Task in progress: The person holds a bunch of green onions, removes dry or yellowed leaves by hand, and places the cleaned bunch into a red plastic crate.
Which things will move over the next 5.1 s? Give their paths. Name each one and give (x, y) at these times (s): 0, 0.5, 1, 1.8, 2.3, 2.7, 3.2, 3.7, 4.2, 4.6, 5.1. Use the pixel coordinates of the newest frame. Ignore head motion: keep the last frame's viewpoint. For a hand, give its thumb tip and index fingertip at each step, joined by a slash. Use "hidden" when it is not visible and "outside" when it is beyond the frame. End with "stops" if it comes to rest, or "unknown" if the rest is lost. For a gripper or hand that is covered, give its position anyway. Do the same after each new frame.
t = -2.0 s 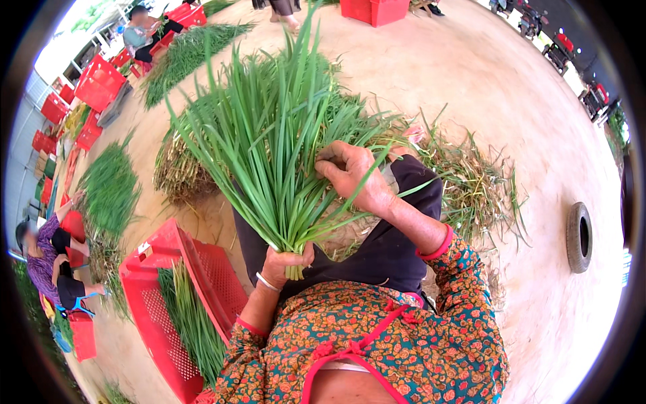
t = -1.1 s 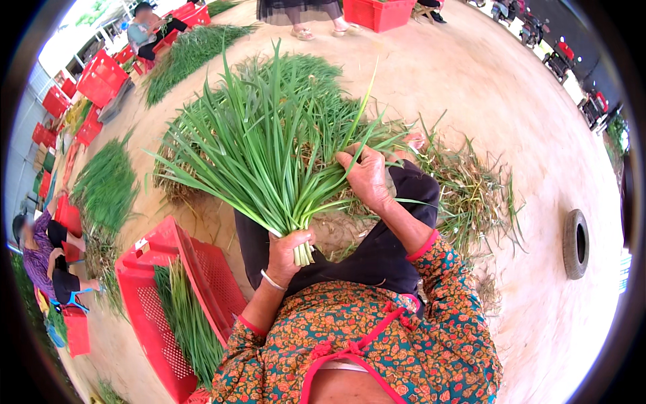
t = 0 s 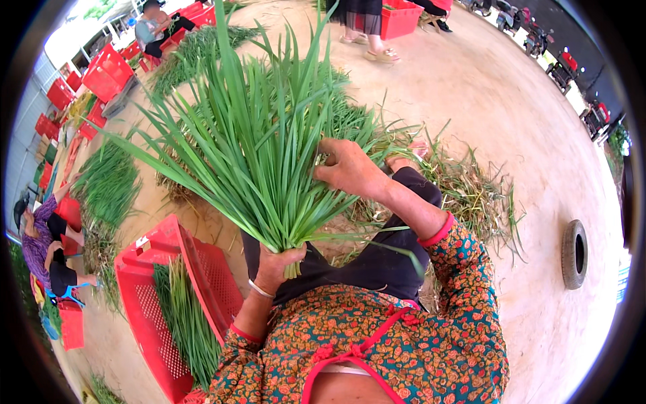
bunch of green onions: (268, 167) (269, 169) (272, 171) (288, 169) (291, 174) (289, 174) (282, 174) (306, 159) (313, 148) (358, 143) (350, 149)
left hand: (301, 250)/(299, 230) (293, 261)/(296, 239) (296, 266)/(299, 245) (311, 255)/(310, 232) (312, 259)/(311, 234) (308, 256)/(309, 237) (289, 246)/(289, 235) (305, 234)/(306, 216) (279, 200)/(288, 167) (306, 157)/(313, 123) (326, 227)/(316, 166)
right hand: (316, 169)/(317, 156) (445, 105)/(444, 96) (317, 158)/(310, 142) (408, 101)/(406, 91) (322, 141)/(307, 129) (341, 148)/(336, 142) (456, 143)/(457, 129) (344, 142)/(343, 133) (461, 165)/(459, 157) (327, 157)/(296, 152) (328, 166)/(322, 163)

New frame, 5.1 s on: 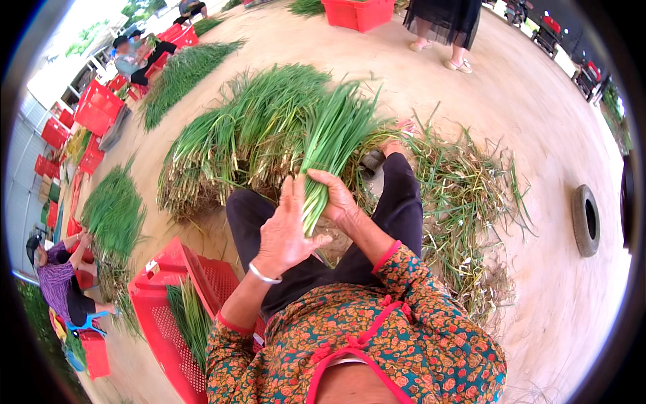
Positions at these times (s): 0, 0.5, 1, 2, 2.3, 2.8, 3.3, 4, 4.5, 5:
bunch of green onions: (329, 149) (289, 156) (288, 153) (292, 150) (292, 160) (282, 159) (318, 179) (251, 178) (243, 240) (252, 233)
left hand: (315, 230)/(294, 173) (324, 236)/(329, 211) (322, 222)/(312, 197) (325, 212)/(308, 187) (323, 218)/(325, 194) (322, 230)/(324, 202) (318, 241)/(324, 233) (260, 266)/(228, 211) (268, 313)/(260, 289) (274, 308)/(263, 278)
right hand: (310, 170)/(304, 168) (299, 201)/(294, 183) (313, 177)/(313, 178) (395, 149)/(387, 146) (465, 134)/(460, 111) (536, 96)/(539, 89) (338, 199)/(294, 197) (230, 213)/(232, 200) (308, 162)/(307, 154) (266, 226)/(265, 218)

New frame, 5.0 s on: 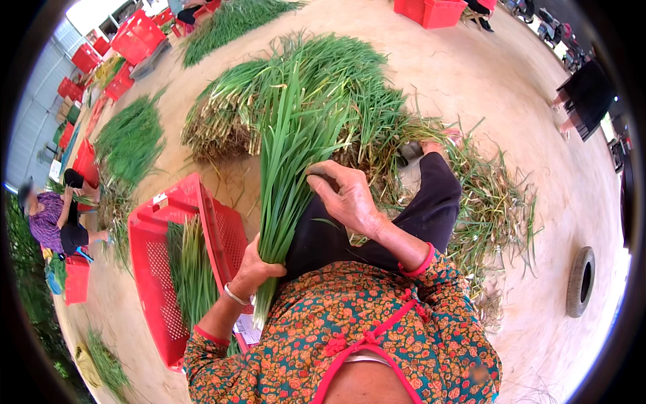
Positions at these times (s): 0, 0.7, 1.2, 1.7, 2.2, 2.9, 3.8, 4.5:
bunch of green onions: (285, 187) (292, 192) (295, 200) (297, 217) (301, 223) (304, 224) (306, 232) (292, 220)
left hand: (285, 270)/(282, 236) (284, 283)/(286, 252) (283, 284)/(286, 252) (281, 294)/(285, 263) (281, 293)/(277, 263) (284, 299)/(272, 277) (288, 297)/(273, 273) (277, 299)/(276, 273)
right hand: (310, 182)/(311, 173) (318, 195)/(324, 190) (344, 180)/(346, 171) (332, 200)/(339, 194) (333, 155)/(327, 156) (359, 146)/(354, 153) (320, 161)/(315, 153) (414, 104)/(421, 108)

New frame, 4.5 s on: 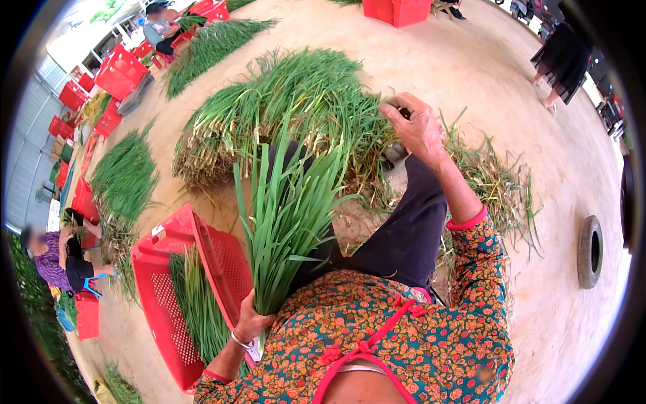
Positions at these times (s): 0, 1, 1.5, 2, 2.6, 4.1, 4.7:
bunch of green onions: (283, 237) (293, 238) (297, 246) (297, 241) (297, 242) (286, 234) (284, 233)
left hand: (276, 314)/(273, 290) (281, 311)/(278, 287) (287, 303)/(281, 282) (289, 302)/(280, 282) (291, 303)/(280, 282) (275, 312)/(277, 288) (278, 310)/(280, 285)
right hand: (381, 108)/(389, 110) (362, 111)/(370, 116) (309, 170)/(317, 166) (311, 166)/(313, 159) (306, 173)/(312, 164) (313, 161)/(320, 152) (315, 179)/(309, 168)

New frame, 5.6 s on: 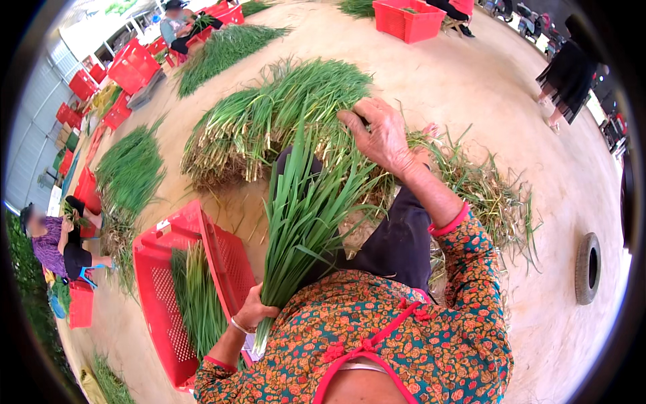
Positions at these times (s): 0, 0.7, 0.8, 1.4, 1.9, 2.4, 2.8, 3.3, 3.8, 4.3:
bunch of green onions: (293, 232) (291, 235) (289, 236) (281, 227) (278, 224) (280, 225) (277, 232) (276, 233) (264, 224) (261, 224)
left hand: (280, 312)/(283, 288) (278, 313)/(283, 292) (278, 313)/(282, 291) (275, 304)/(283, 289) (276, 304)/(285, 282) (276, 306)/(285, 286) (275, 307)/(285, 284) (270, 304)/(281, 286) (265, 294)/(275, 274) (266, 293)/(273, 273)
right hand: (346, 122)/(349, 120) (347, 130)/(354, 128) (329, 169)/(340, 159) (372, 119)/(372, 118) (308, 176)/(311, 163) (295, 188)/(301, 194) (314, 186)/(322, 184) (319, 191)/(324, 182) (328, 198)/(328, 192) (379, 133)/(376, 146)

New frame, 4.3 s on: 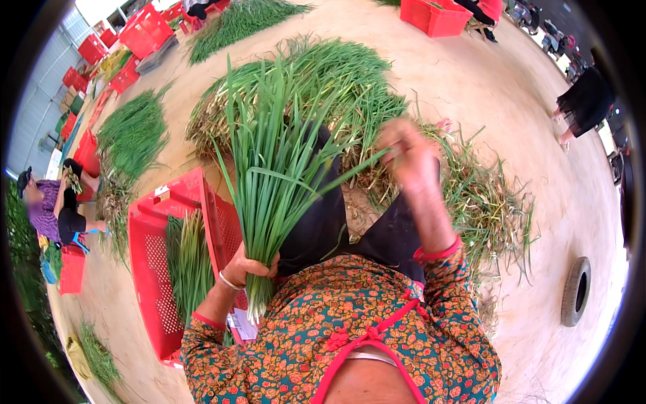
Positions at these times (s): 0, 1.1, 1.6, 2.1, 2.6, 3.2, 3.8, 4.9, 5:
bunch of green onions: (268, 197) (292, 197) (289, 196) (282, 204) (281, 220) (282, 224) (289, 221) (248, 110) (254, 109)
left hand: (265, 270)/(274, 250) (279, 273)/(287, 253) (275, 277)/(285, 254) (268, 278)/(282, 258) (261, 296)/(274, 270) (261, 299)/(271, 272) (265, 298)/(276, 271) (264, 121)/(273, 108) (279, 124)/(281, 110)
right hand: (404, 119)/(400, 132) (358, 163)/(353, 161) (336, 181)/(337, 185) (332, 189)/(330, 188) (408, 158)/(408, 167) (391, 169)/(385, 169) (355, 124)/(357, 131) (344, 160)/(344, 138) (311, 185)/(319, 138)

